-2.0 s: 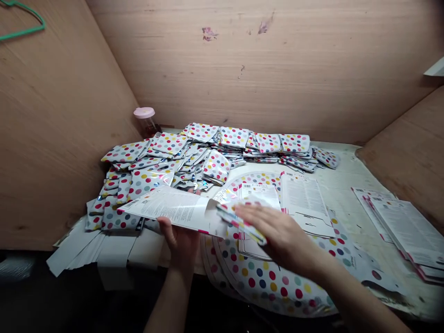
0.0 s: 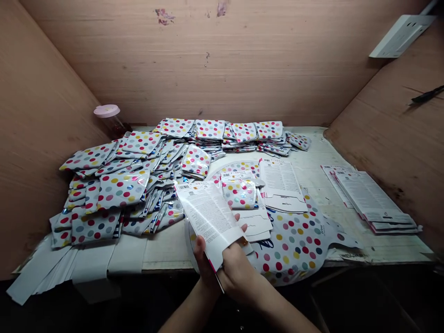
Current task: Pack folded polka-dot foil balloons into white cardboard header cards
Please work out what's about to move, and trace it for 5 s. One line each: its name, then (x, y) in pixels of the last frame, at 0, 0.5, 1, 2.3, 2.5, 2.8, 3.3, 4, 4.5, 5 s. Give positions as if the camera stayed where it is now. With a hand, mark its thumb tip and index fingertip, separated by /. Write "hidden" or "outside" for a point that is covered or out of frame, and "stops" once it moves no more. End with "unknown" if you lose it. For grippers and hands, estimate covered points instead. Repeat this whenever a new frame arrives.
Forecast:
white cardboard header card: (210, 220) (236, 241) (221, 231) (223, 231) (223, 231) (222, 232) (222, 232) (222, 227) (241, 219) (369, 200)
white cardboard header card: (248, 216) (248, 216) (248, 216) (248, 216) (248, 216) (248, 216) (248, 216) (248, 216) (244, 211) (241, 208)
left hand: (195, 233)/(221, 211) (227, 231)/(224, 222) (230, 251)/(228, 226) unknown
right hand: (214, 262)/(197, 238) (220, 265)/(212, 243) (245, 255)/(242, 248) (242, 256)/(241, 261) (244, 251)/(240, 252) (241, 249)/(240, 255) (240, 249)/(239, 255) (243, 259)/(239, 259) (267, 245)/(273, 245) (372, 205)/(394, 201)

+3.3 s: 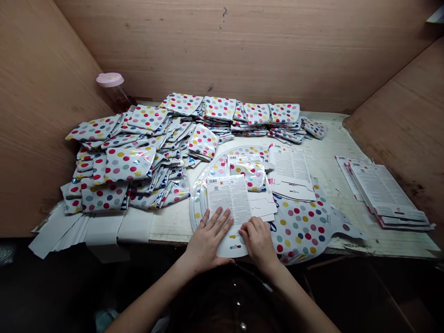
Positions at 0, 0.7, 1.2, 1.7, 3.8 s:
white cardboard header card: (229, 211) (230, 206) (248, 201) (384, 191) (384, 191)
white cardboard header card: (257, 198) (257, 198) (251, 194) (246, 192) (150, 213)
left hand: (235, 265)/(235, 220) (221, 238)/(224, 235) (231, 225)/(232, 230) (233, 192)/(223, 186) (143, 219)/(178, 192)
right hand: (243, 230)/(242, 235) (245, 238)/(241, 239) (272, 228)/(277, 228) (388, 197)/(413, 195) (237, 230)/(232, 229)

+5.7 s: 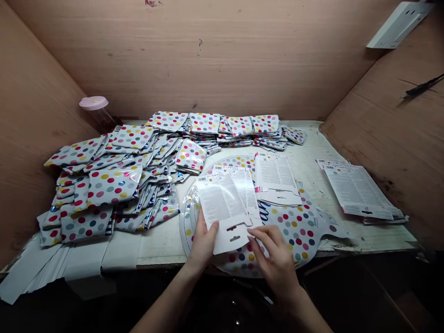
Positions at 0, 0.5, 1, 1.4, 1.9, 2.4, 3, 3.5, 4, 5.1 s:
white cardboard header card: (225, 213) (230, 215) (230, 216) (230, 218) (230, 219) (229, 219) (232, 216) (236, 209) (362, 186) (362, 186)
white cardboard header card: (243, 190) (243, 190) (243, 190) (243, 190) (243, 190) (243, 190) (243, 190) (243, 190) (229, 188) (206, 231)
left hand: (218, 218)/(206, 200) (233, 260)/(233, 225) (234, 262)/(232, 226) (236, 268)/(231, 222) (236, 269)/(229, 221) (236, 267)/(229, 221) (227, 250)/(229, 250) (224, 235)/(216, 239) (217, 207)/(205, 200) unknown
right hand: (255, 242)/(245, 234) (247, 233)/(242, 232) (241, 231)/(241, 236) (244, 235)/(241, 235) (243, 235)/(241, 237) (242, 241)/(239, 246) (247, 252)/(240, 248) (254, 235)/(259, 236) (381, 195)/(422, 207) (241, 240)/(222, 236)

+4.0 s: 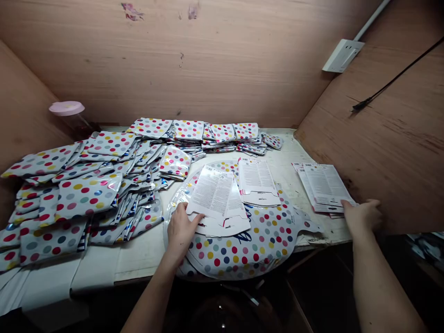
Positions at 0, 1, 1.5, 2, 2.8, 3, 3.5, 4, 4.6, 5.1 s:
white cardboard header card: (212, 192) (186, 234) (138, 233) (78, 233) (164, 233) (164, 233) (159, 224) (169, 224) (205, 227) (216, 223)
folded polka-dot foil balloon: (176, 162) (176, 162) (174, 163) (177, 168) (227, 192) (219, 231) (225, 256) (201, 273) hidden hidden
right hand: (341, 192)/(369, 200) (222, 242)/(205, 240) (180, 188)/(174, 168) (185, 178)/(179, 174) (238, 208)/(239, 199) (221, 253)/(216, 228) (246, 260)/(230, 249) (208, 271)/(191, 255) (203, 259)/(197, 239) (236, 238)/(232, 237)

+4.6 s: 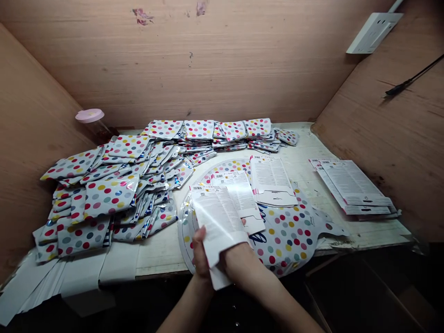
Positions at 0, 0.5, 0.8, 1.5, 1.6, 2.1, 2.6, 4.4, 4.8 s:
white cardboard header card: (220, 229) (232, 225) (230, 227) (232, 226) (231, 223) (232, 222) (358, 175) (347, 175) (347, 175)
white cardboard header card: (241, 199) (241, 199) (241, 199) (241, 199) (241, 199) (241, 199) (237, 204) (225, 197) (217, 187)
left hand: (208, 227)/(225, 214) (238, 265)/(239, 230) (241, 280)/(238, 233) (229, 268)/(240, 249) (222, 258)/(233, 252) (222, 248)/(210, 235) (238, 214)/(215, 200) (200, 201)/(219, 186) (202, 193)/(212, 177)
right hand: (218, 260)/(211, 239) (251, 239)/(246, 238) (248, 238)/(245, 242) (251, 278)/(250, 268) (249, 259)/(239, 255) (240, 243)/(255, 241) (371, 194)/(388, 203) (255, 230)/(247, 223) (279, 144)/(279, 142)

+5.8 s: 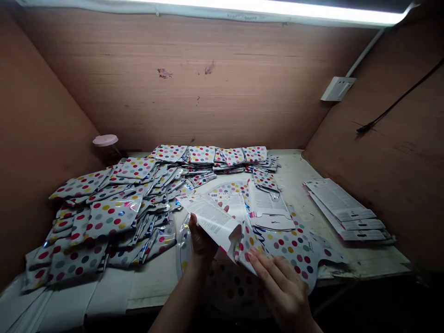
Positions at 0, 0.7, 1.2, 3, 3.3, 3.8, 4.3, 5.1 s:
white cardboard header card: (212, 222) (212, 229) (210, 233) (236, 251) (226, 254) (222, 254) stops
folded polka-dot foil balloon: (250, 259) (246, 266) (239, 261) hidden hidden hidden hidden hidden
left hand: (192, 212)/(209, 199) (193, 219)/(215, 207) (189, 224)/(210, 207) (221, 219)/(213, 209) (222, 232)/(225, 220) (231, 260)/(239, 241) (231, 260)/(238, 242) (208, 325)/(211, 306)
right hand: (268, 276)/(253, 259) (259, 282)/(240, 266) (237, 302)/(226, 274) (229, 303)/(221, 283) (253, 272)/(247, 271) (241, 269)/(238, 274) (237, 305)/(239, 311) (241, 294)/(231, 286)

